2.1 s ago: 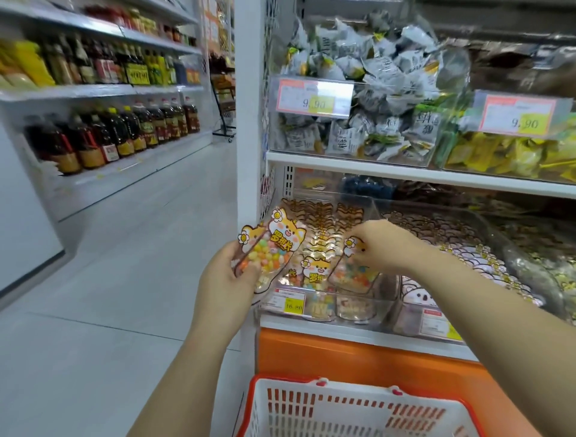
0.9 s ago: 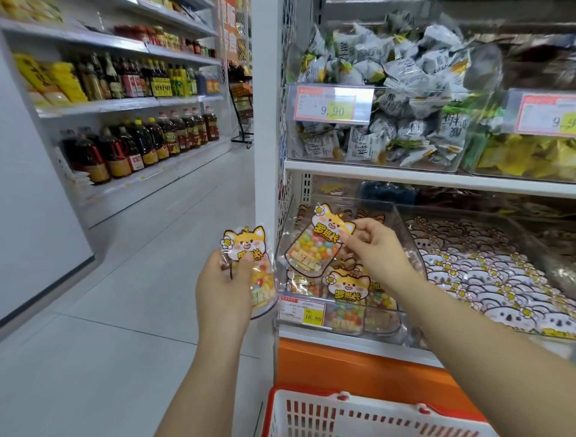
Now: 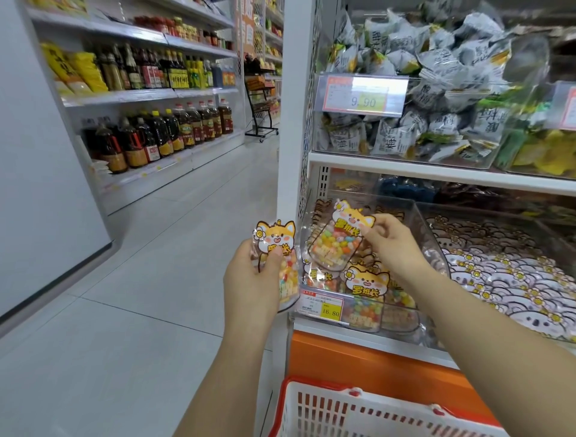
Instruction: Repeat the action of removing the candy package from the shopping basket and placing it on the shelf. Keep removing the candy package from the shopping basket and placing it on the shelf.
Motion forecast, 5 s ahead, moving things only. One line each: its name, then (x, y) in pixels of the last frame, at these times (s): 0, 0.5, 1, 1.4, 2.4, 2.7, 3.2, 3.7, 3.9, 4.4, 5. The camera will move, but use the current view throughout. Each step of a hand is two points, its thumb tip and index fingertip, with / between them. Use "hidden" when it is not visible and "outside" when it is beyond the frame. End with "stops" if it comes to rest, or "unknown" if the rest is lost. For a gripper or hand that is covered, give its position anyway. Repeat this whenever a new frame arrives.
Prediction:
orange dog-shaped candy pack: (340, 237) (320, 278) hidden hidden (307, 269) stops
orange dog-shaped candy pack: (280, 264) (282, 267) (375, 250) (415, 241) (401, 297) (397, 299) (398, 293) stops
left hand: (274, 247)/(272, 240) (279, 248)/(276, 242) (357, 242)/(354, 224) (357, 275)/(363, 272) (364, 282)/(375, 273) (378, 285)/(376, 285) (373, 284)/(366, 260) (360, 280)/(358, 271) (356, 285)/(358, 277) (361, 313)/(350, 296) (378, 275)/(371, 259)
right hand: (363, 226)/(362, 222) (331, 272)/(335, 280) (380, 251)/(386, 233) (419, 242)/(430, 230) (379, 254)/(386, 252) (409, 274)/(399, 270) (392, 253)/(390, 247) (404, 283)/(397, 265) (407, 296)/(400, 271) (386, 329)/(388, 315) (385, 256)/(382, 260)

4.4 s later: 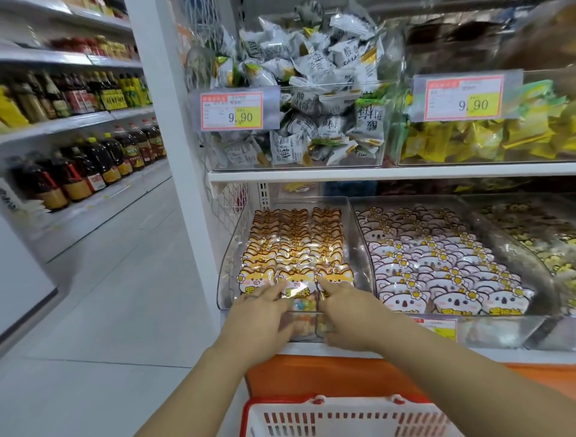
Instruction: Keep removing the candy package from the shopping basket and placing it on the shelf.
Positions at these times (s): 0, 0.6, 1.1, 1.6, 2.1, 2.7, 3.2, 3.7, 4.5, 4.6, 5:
left hand: (301, 324)/(293, 307) (314, 281)/(310, 264) (309, 286)/(310, 270) (310, 294)/(305, 284) (322, 267)/(319, 271) (320, 255)/(329, 244) (314, 267)/(323, 250) (336, 252)/(329, 233) (336, 227)/(332, 220) (327, 220)/(328, 213) (331, 228)/(332, 227)
right hand: (327, 334)/(330, 319) (320, 260)/(320, 263) (332, 269)/(333, 263) (350, 255)/(345, 260) (307, 302)/(316, 306) (292, 307)/(330, 314) (312, 266)/(331, 253) (359, 312)/(355, 284) (350, 281)/(341, 261) (349, 275)/(340, 254) (344, 276)/(337, 258)

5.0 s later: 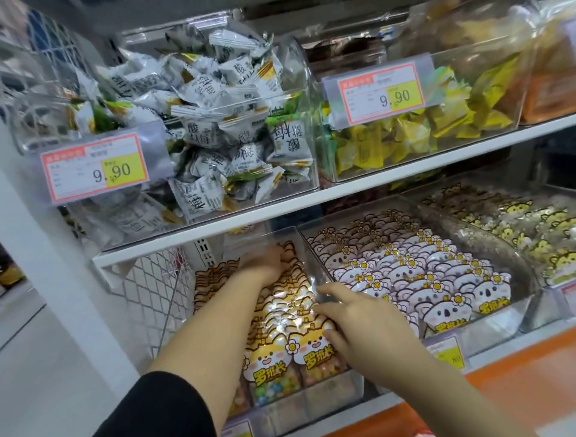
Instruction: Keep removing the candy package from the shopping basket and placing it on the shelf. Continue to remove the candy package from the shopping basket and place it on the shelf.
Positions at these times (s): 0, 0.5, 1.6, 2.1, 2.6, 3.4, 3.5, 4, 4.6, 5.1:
left hand: (288, 265)/(290, 262) (286, 258)/(284, 244) (294, 366)/(291, 305) outside/(246, 393) outside/(237, 381) outside/(276, 379) outside/(275, 394) (379, 422)/(368, 341) (407, 353)/(363, 301) (401, 321)/(363, 286)
right hand: (319, 325)/(305, 304) (327, 352)/(320, 337) (309, 359)/(293, 332) (280, 376)/(260, 336) (273, 386)/(256, 341) (297, 423)/(289, 371) (304, 413)/(291, 379) (405, 325)/(396, 307) (367, 266)/(361, 271) (350, 256)/(340, 259)

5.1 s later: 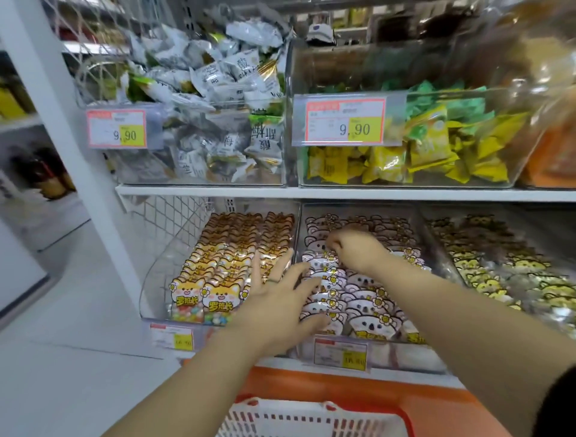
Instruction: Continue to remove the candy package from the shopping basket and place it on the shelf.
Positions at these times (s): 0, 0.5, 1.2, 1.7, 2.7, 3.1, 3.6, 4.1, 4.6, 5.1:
left hand: (330, 314)/(322, 275) (315, 270)/(317, 253) (315, 278)/(316, 257) (316, 285)/(314, 256) (321, 276)/(317, 254) (339, 287)/(320, 259) (406, 299)/(383, 277) (424, 302)/(389, 273) (418, 303)/(388, 275) (415, 307)/(387, 284)
right hand: (334, 246)/(328, 245) (340, 257)/(344, 256) (333, 245)/(332, 245) (321, 253)/(326, 256) (332, 252)/(336, 254) (333, 266)/(326, 258) (410, 278)/(397, 251) (399, 248)/(398, 250) (365, 241)/(363, 245) (367, 240)/(367, 245)

